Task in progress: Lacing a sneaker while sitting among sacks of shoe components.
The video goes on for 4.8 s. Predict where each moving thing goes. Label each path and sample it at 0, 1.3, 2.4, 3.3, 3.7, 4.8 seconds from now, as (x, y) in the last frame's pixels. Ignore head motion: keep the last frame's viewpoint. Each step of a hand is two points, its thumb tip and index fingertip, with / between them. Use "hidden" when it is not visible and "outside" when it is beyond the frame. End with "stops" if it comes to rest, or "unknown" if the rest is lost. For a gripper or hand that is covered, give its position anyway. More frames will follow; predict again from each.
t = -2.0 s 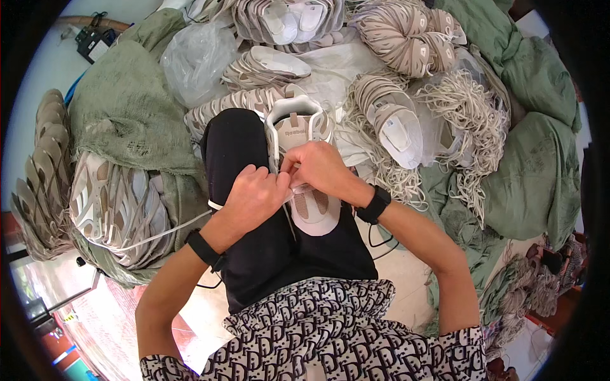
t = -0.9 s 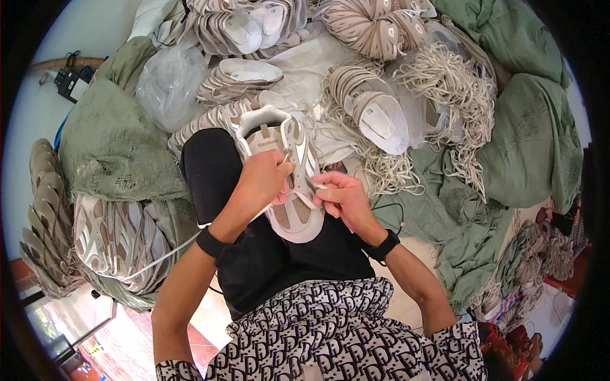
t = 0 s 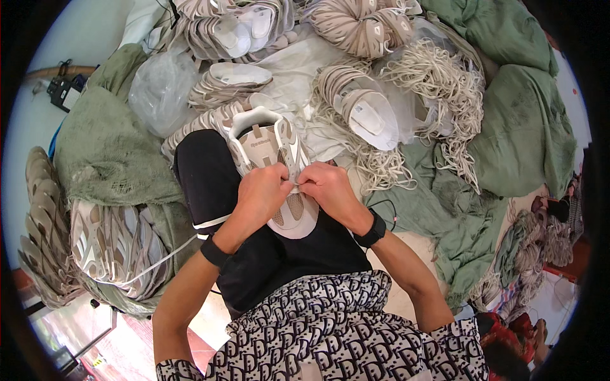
flat off-white shoelace: (294, 189) (292, 179) (294, 184) (267, 197) (275, 185) (271, 166)
left hand: (288, 185)/(284, 185) (285, 175)/(290, 174) (296, 172)/(295, 171) (251, 216)/(253, 214) (262, 178)/(275, 191) (258, 135)/(268, 135)
right hand: (304, 184)/(305, 181) (304, 178)/(305, 174) (307, 183)/(312, 175) (293, 177)/(293, 178) (285, 172)/(285, 165) (272, 140)/(274, 130)

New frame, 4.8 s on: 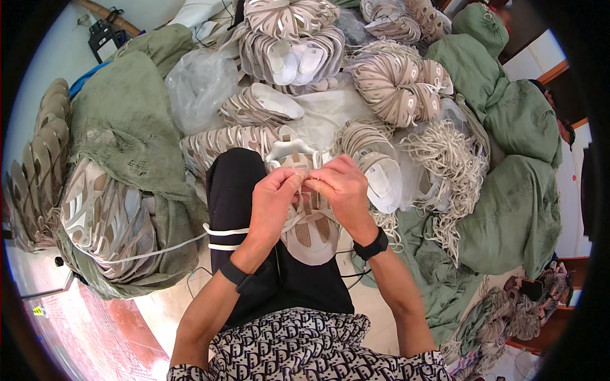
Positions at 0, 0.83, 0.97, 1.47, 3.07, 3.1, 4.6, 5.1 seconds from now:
flat off-white shoelace: (301, 206) (303, 213) (281, 213) (299, 218) (309, 199) (310, 200) (316, 191) (332, 169)
left hand: (298, 175)/(305, 178) (293, 183)/(298, 187) (232, 140)/(245, 145) (293, 156)/(299, 146) (268, 232)/(269, 229) (269, 230)/(271, 227) (276, 240)/(279, 230) (300, 279)/(312, 261)
right hand: (310, 184)/(314, 176) (312, 194)/(299, 178) (299, 213)/(288, 187) (307, 185)/(297, 190) (431, 58)/(421, 67) (426, 57)/(414, 65) (423, 60)/(419, 70) outside

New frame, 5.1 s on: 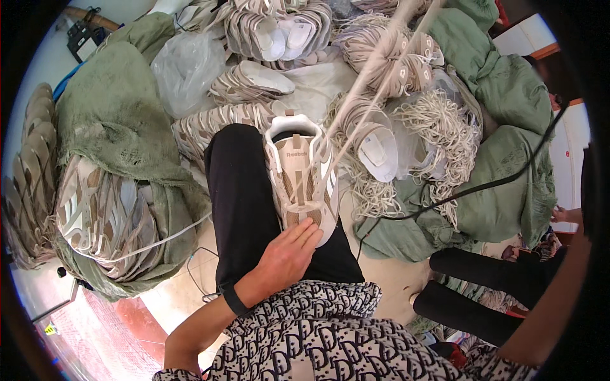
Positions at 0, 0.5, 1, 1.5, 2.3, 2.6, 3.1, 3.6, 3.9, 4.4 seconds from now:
flat off-white shoelace: (332, 138) (364, 139) (309, 188) (285, 185) (295, 182) (308, 192) (278, 179) (291, 180) (294, 181) (304, 180)
left hand: (308, 251)/(319, 231) (340, 159)/(342, 140) (72, 117)/(86, 117) (229, 211)/(237, 198) (289, 205)/(290, 202) (302, 182)/(303, 176) (280, 216)/(277, 212) (292, 216)/(290, 205) (294, 199)/(298, 189) (296, 199)/(295, 195)
right hand: outside (533, 59)/(532, 56) (543, 108)/(545, 102) (320, 195)/(310, 184) (314, 182)/(303, 167) (310, 184)/(301, 167) (293, 200)/(291, 195) (313, 193)/(300, 186) (312, 191)/(305, 183) (321, 187)/(315, 166)

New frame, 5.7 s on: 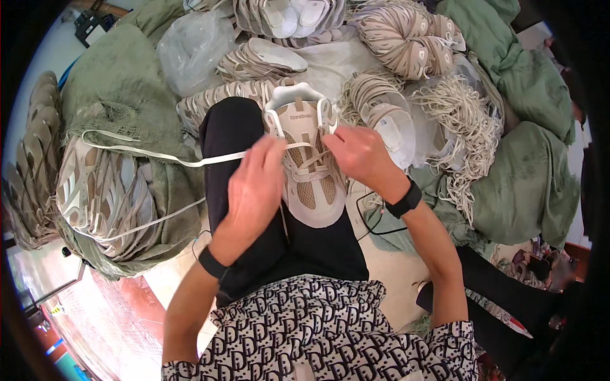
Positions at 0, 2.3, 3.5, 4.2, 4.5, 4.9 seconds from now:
beige and white sneaker: (307, 154) (284, 165) (299, 159) (300, 159) stops
flat off-white shoelace: (307, 160) (251, 188) (286, 173) (294, 172) stops
left hand: (273, 165)/(279, 144) (41, 201)/(46, 194) (272, 175)/(271, 174) (280, 182)/(283, 171) stops
right hand: (341, 145)/(333, 141) (542, 140)/(540, 134) (298, 174)/(298, 174) (300, 175)/(299, 178) (311, 175)/(307, 174) (319, 169)/(317, 167)

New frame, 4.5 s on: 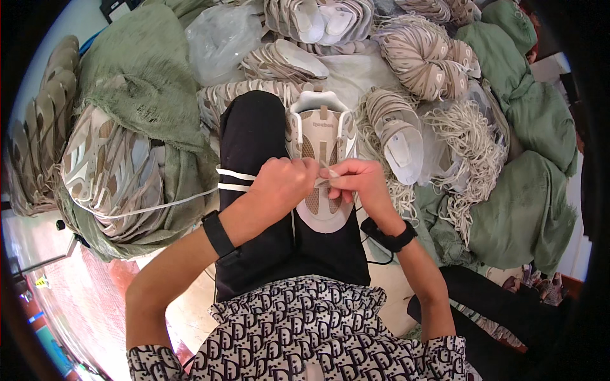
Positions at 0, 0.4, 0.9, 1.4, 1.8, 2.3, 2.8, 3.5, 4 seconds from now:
flat off-white shoelace: (320, 177) (316, 176) (312, 176) (311, 178) (327, 175) (330, 177) (334, 178) (336, 179) (308, 166)
left hand: (299, 178)/(300, 171) (297, 177)/(299, 169) (298, 170)/(293, 168) (302, 171)/(293, 169) (324, 156)/(322, 154) (327, 163)/(324, 162) (329, 162)/(328, 162) (329, 165)/(329, 162) (287, 97)/(293, 89)
right hand: (332, 178)/(327, 177) (339, 173)/(336, 171) (334, 176)/(331, 169) (328, 174)/(326, 171) (351, 175)/(350, 173) (347, 175)/(351, 176) (346, 174)/(350, 176) (346, 171)/(349, 158) (314, 177)/(316, 152)

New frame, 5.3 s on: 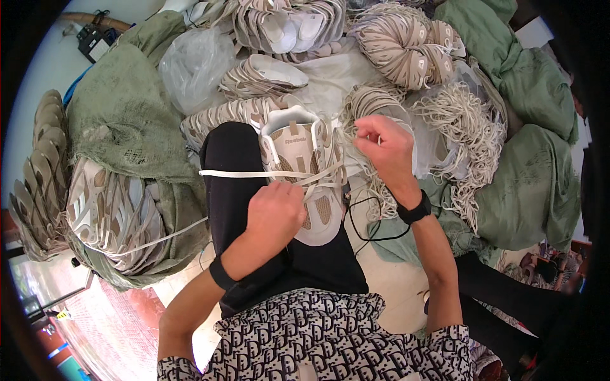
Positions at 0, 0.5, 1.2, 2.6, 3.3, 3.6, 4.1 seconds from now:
flat off-white shoelace: (307, 178) (300, 182) (297, 183) (307, 183) (303, 179) (288, 182) (293, 177)
left hand: (296, 201)/(295, 201) (282, 187)/(284, 174) (263, 185)/(266, 182) (277, 174)/(281, 169) (239, 159)/(238, 154) (143, 174)/(142, 173) (122, 160)/(125, 149)
right hand: (361, 141)/(360, 130) (326, 179)/(323, 168) (345, 157)/(350, 155) (351, 186)/(347, 184) (359, 187)/(360, 178) (328, 187)/(328, 182) (339, 179)/(337, 172)

